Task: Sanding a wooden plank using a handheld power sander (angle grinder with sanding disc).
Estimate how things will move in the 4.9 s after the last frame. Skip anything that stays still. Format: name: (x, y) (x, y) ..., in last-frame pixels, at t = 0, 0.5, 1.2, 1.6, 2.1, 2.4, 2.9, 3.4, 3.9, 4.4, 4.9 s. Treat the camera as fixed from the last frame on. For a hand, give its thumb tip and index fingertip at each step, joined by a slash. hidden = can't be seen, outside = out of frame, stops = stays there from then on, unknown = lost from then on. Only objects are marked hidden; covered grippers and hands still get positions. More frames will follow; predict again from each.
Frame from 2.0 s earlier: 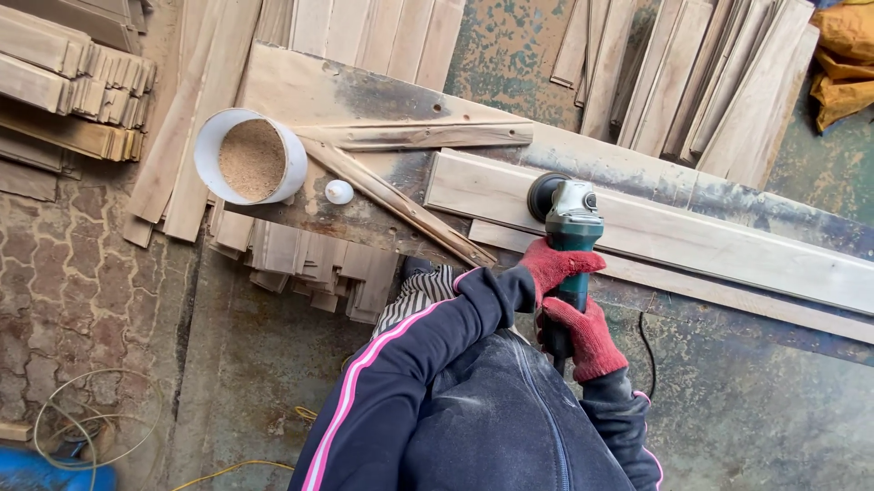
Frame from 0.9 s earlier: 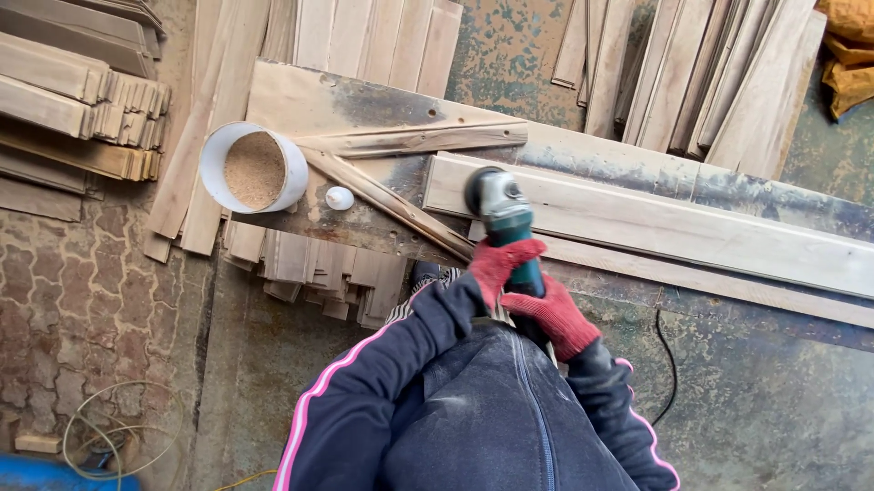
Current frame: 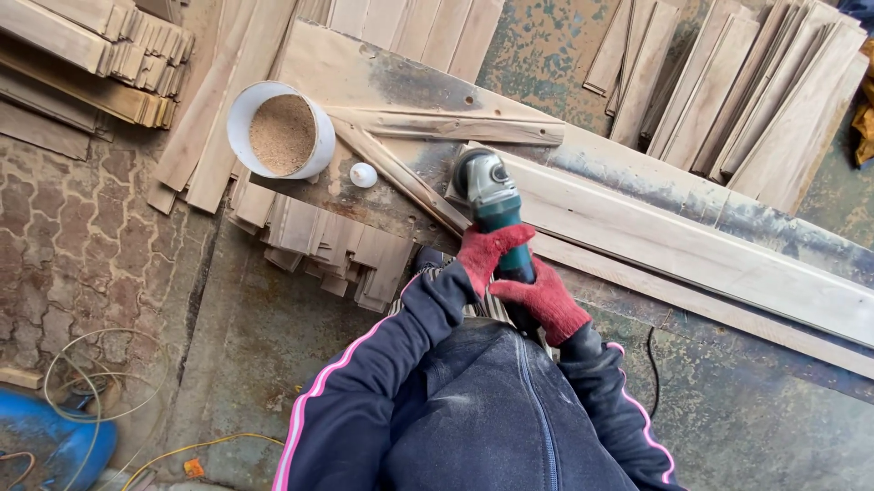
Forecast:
teal angle grinder with sanding disc: (501, 224) (493, 227) (618, 280) (567, 251) (711, 314) (669, 284) (573, 249) (613, 267) (644, 289) (559, 256) (660, 300)
left hand: (530, 234)/(521, 229) (518, 244)/(513, 225) (618, 299)/(616, 270) (601, 263)/(578, 248) (720, 322)/(694, 296) (683, 296)/(661, 278) (602, 256)/(579, 245) (641, 280)/(622, 272) (665, 303)/(644, 286) (587, 265)/(569, 254) (684, 319)/(657, 292)
right hand: (483, 289)/(503, 274) (471, 286)/(491, 269) (577, 323)/(586, 322) (548, 306)/(562, 298) (682, 348)/(682, 349) (637, 331)/(643, 328) (557, 301)/(567, 297) (584, 317)/(593, 312) (607, 333)/(613, 332) (547, 315)/(558, 303) (620, 344)/(625, 345)

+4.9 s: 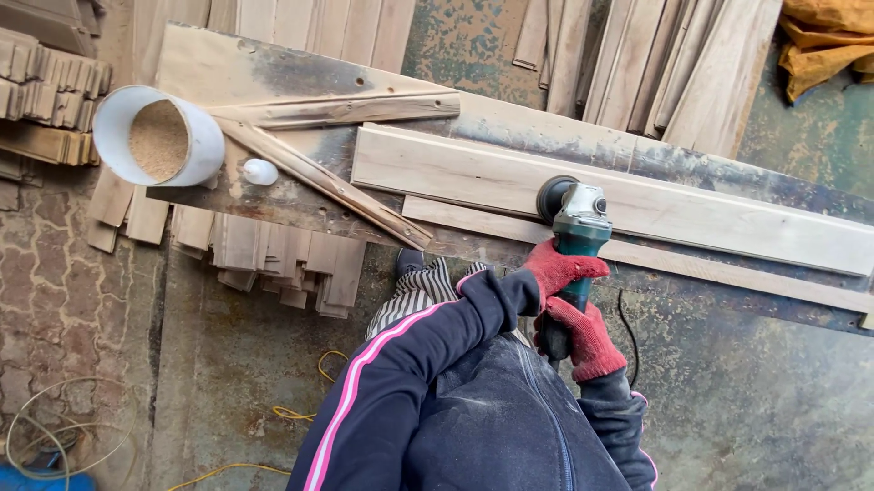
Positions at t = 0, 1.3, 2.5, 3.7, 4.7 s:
teal angle grinder with sanding disc: (575, 255) (627, 242) (598, 248) (611, 255) (616, 244)
left hand: (603, 270)/(582, 250) (653, 243)/(632, 230) (622, 245)/(604, 233) (634, 271)/(615, 251) (640, 257)/(620, 240)
right hand: (535, 304)/(545, 305) (590, 279)/(593, 287) (563, 284)/(568, 288) (577, 289)/(581, 290) (587, 278)/(588, 282)

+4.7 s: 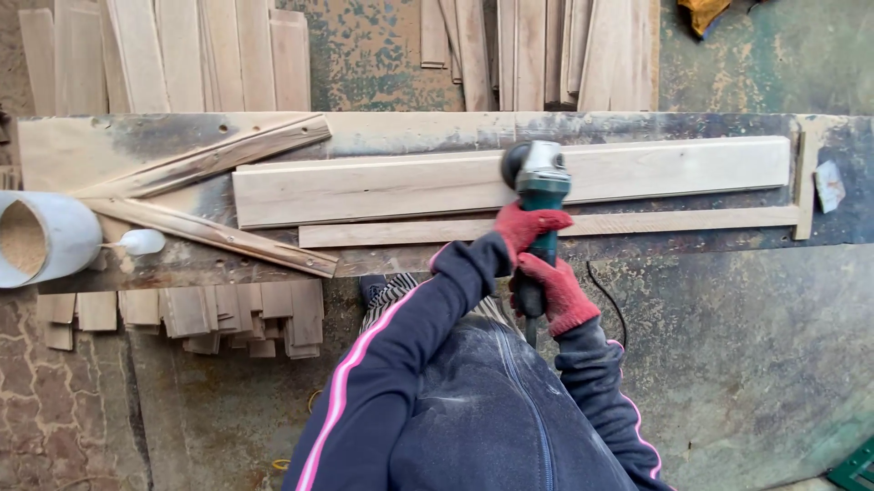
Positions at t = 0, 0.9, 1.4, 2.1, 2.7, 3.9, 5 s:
teal angle grinder with sanding disc: (539, 215) (520, 215) (502, 212) (567, 215) (469, 233) (572, 236) (508, 240)
left hand: (566, 223)/(549, 209) (544, 218)/(530, 213) (529, 215)/(516, 210) (595, 219)/(573, 207) (496, 237)/(480, 229) (600, 240)/(574, 227) (533, 243)/(518, 236)
right hand: (515, 259)/(521, 261) (510, 266)/(518, 264) (491, 264)/(500, 263) (546, 263)/(554, 266) (453, 295)/(464, 288) (551, 290)/(558, 288) (498, 298)/(509, 289)

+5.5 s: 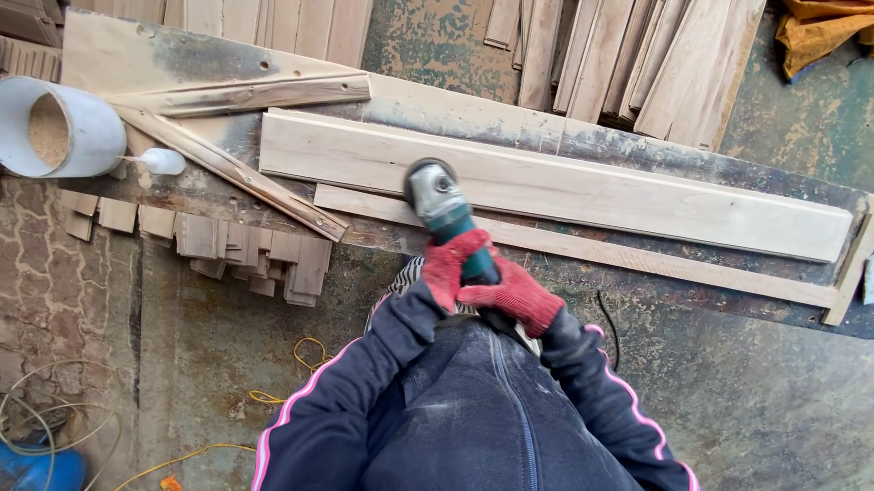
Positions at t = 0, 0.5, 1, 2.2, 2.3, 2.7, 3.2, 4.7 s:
teal angle grinder with sanding disc: (456, 236) (495, 215) (643, 246) (540, 216) (564, 219) (624, 242) (525, 223) (575, 243)
left hand: (484, 225)/(474, 221) (523, 222)/(517, 214) (665, 253)/(637, 233) (565, 207)/(552, 207) (592, 220)/(574, 208) (653, 247)/(628, 227) (553, 221)/(538, 217) (598, 244)/(586, 234)
right hand: (455, 298)/(469, 279) (487, 265)/(500, 258) (613, 281)/(616, 286) (519, 266)/(532, 264) (536, 271)/(549, 271) (583, 277)/(589, 287) (503, 276)/(517, 271) (548, 291)/(559, 289)

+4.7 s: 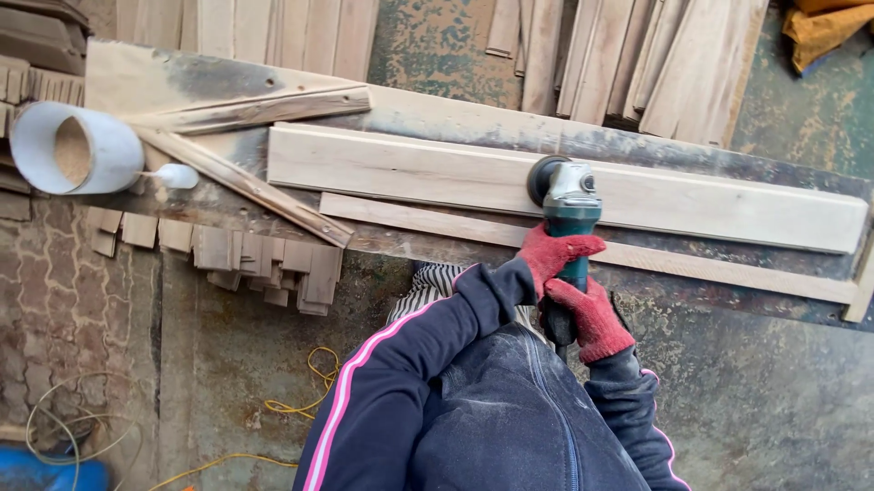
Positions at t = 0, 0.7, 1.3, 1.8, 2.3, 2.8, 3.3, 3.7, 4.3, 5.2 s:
teal angle grinder with sanding disc: (568, 237) (483, 222) (659, 244) (524, 219) (687, 243) (592, 222) (479, 209) (582, 234) (499, 199) (642, 232)
left hand: (593, 238)/(583, 230) (510, 219)/(497, 213) (687, 256)/(657, 236) (538, 214)/(530, 216) (703, 257)/(681, 245) (618, 227)/(602, 221) (490, 197)/(484, 205) (573, 271)/(589, 233) (532, 192)/(510, 196) (671, 239)/(654, 234)
right hand: (539, 285)/(552, 284) (473, 273)/(490, 262) (637, 289)/(644, 288) (538, 267)/(543, 254) (662, 275)/(666, 284) (580, 270)/(588, 265) (481, 257)/(492, 243) (570, 275)/(579, 271) (502, 248)/(513, 238) (638, 283)/(629, 278)

